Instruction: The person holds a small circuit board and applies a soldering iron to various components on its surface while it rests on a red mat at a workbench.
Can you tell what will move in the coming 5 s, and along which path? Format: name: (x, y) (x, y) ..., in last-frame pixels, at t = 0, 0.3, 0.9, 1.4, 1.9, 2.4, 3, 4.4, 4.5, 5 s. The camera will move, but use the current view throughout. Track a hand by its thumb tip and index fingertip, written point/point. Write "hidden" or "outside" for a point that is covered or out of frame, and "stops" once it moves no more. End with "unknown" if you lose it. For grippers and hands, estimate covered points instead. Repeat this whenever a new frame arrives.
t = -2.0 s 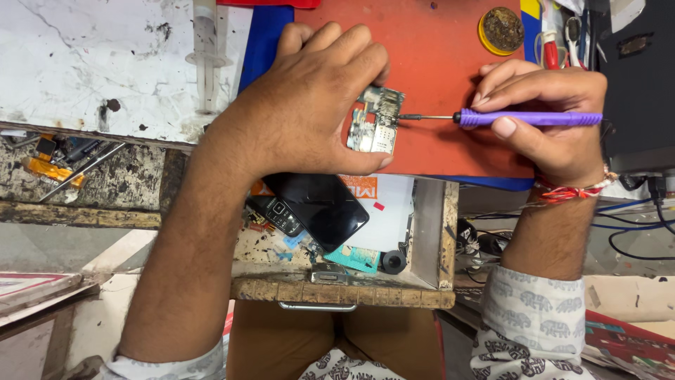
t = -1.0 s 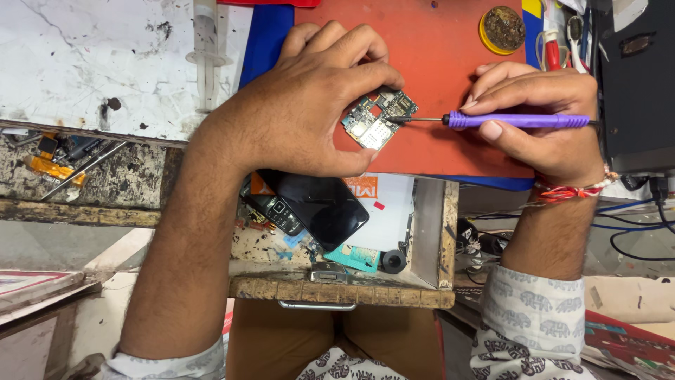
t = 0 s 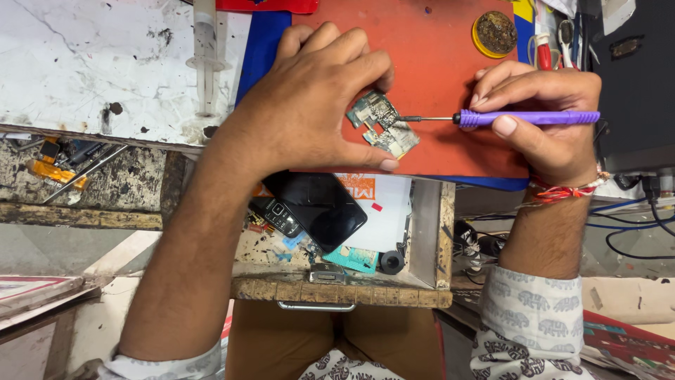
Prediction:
left hand: (383, 172)/(375, 94) (369, 151)/(374, 92) (372, 152)/(361, 100) (374, 153)/(363, 99) (363, 152)/(363, 101) stops
right hand: (498, 123)/(487, 104) (497, 125)/(486, 108) (483, 131)/(476, 113) (484, 133)/(478, 115) (484, 134)/(477, 115) (482, 131)/(477, 112) (489, 121)/(480, 107) stops

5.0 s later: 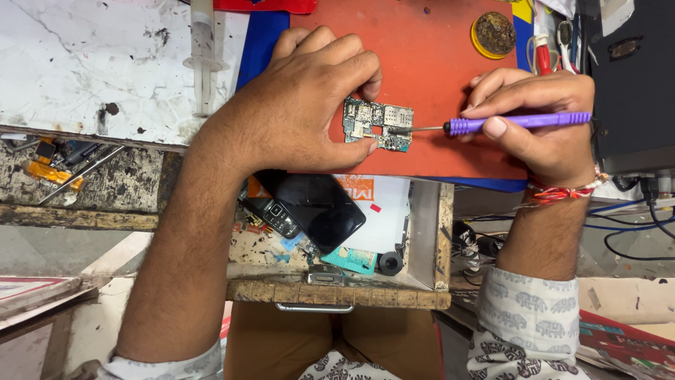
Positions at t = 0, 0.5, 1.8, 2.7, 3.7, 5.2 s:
small phone circuit board: (378, 123) (379, 124) (379, 126) (407, 155) (388, 115) (385, 116)
purple soldering iron: (488, 125) (488, 120) (489, 123) (512, 155) (495, 115) (517, 108)
left hand: (360, 152)/(360, 102) (361, 153)/(361, 102) (362, 154)/(360, 103) (390, 179)/(390, 131) (373, 142)/(367, 92) (384, 171)/(361, 101)
right hand: (486, 121)/(476, 108) (483, 121)/(475, 107) (483, 124)/(476, 109) (503, 160)/(494, 148) (487, 119)/(483, 109) (518, 109)/(501, 97)

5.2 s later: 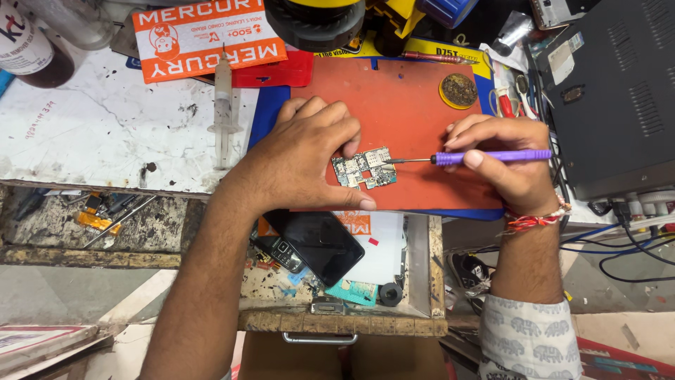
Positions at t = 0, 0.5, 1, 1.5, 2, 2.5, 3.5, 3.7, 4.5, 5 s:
purple soldering iron: (468, 157) (471, 158) (474, 152) (477, 180) (445, 216) (433, 212) stops
left hand: (366, 213)/(344, 159) (365, 223)/(348, 158) (349, 203)/(348, 156) (351, 205)/(346, 160) (357, 211)/(361, 145) stops
right hand: (468, 158)/(456, 149) (471, 157)/(459, 155) (471, 161)/(466, 145) (473, 184)/(474, 164) (437, 207)/(439, 194) (426, 204)/(427, 191) stops

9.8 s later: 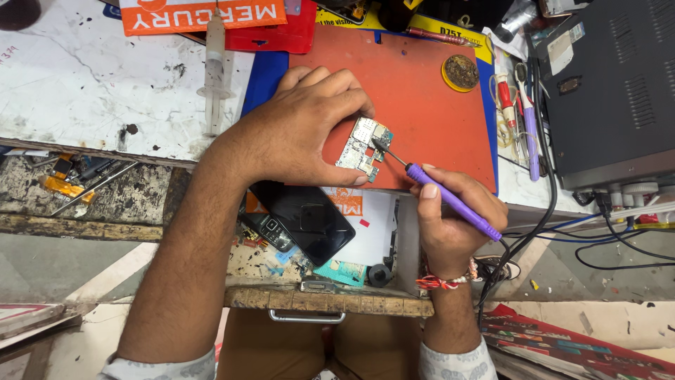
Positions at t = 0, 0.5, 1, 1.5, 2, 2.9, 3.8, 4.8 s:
small phone circuit board: (365, 148) (365, 150) (365, 149) (364, 149) (365, 149) (365, 149) (372, 150) (372, 161)
purple soldering iron: (433, 187) (436, 187) (435, 188) (434, 191) (434, 187) (434, 189) (453, 187) (439, 199)
right hand: (430, 179)/(430, 168) (429, 181)/(430, 169) (430, 182)/(429, 171) (429, 181)/(429, 172) (429, 181)/(430, 169) (429, 182)/(428, 171) (454, 185)/(456, 171) (435, 186)/(434, 177)

